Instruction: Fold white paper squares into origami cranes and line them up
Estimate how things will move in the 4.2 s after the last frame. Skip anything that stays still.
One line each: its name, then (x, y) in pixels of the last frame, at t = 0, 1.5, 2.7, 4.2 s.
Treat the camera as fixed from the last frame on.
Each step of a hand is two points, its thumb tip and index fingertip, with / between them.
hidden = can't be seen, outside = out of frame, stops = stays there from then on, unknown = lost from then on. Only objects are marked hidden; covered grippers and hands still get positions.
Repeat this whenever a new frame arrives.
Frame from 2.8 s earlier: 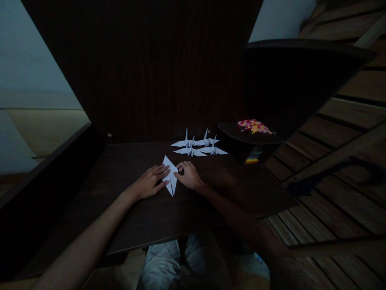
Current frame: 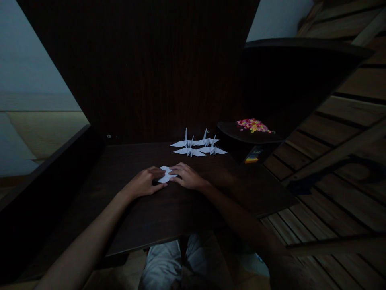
left hand: (166, 185)/(168, 177) (165, 184)/(168, 177) (165, 169)/(163, 163) (169, 170)/(170, 165)
right hand: (171, 180)/(168, 176) (174, 178)/(169, 176) (170, 170)/(176, 162) (171, 169)/(174, 168)

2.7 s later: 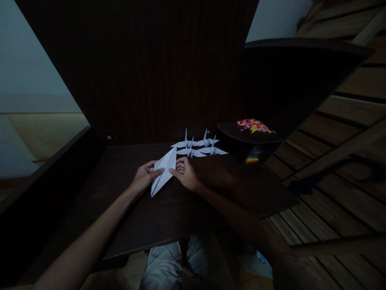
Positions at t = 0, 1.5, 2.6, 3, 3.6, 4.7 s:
partly folded white origami paper: (165, 170) (172, 175) (173, 177) (173, 177) (168, 170) (167, 173)
left hand: (165, 170)/(163, 164) (169, 171)/(170, 165) (172, 177)/(167, 161) (173, 178)/(173, 169) (169, 172)/(167, 166) (170, 173)/(167, 162)
right hand: (170, 171)/(176, 163) (171, 170)/(174, 169) (172, 170)/(168, 161) (172, 169)/(170, 155) (171, 169)/(173, 163) (170, 170)/(173, 167)

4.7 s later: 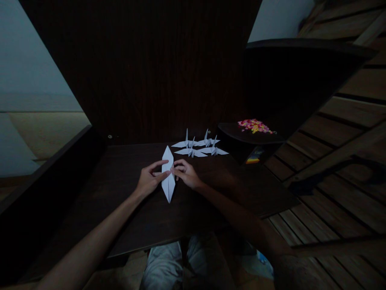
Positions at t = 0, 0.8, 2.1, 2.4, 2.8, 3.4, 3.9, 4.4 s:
left hand: (171, 173)/(168, 162) (176, 179)/(172, 166) (168, 169)/(161, 156) (168, 169)/(164, 162) (168, 169)/(166, 165) (169, 169)/(168, 164) (168, 168)/(163, 161) (172, 171)/(170, 166)
right hand: (171, 170)/(174, 167) (176, 163)/(177, 169) (174, 169)/(176, 160) stops

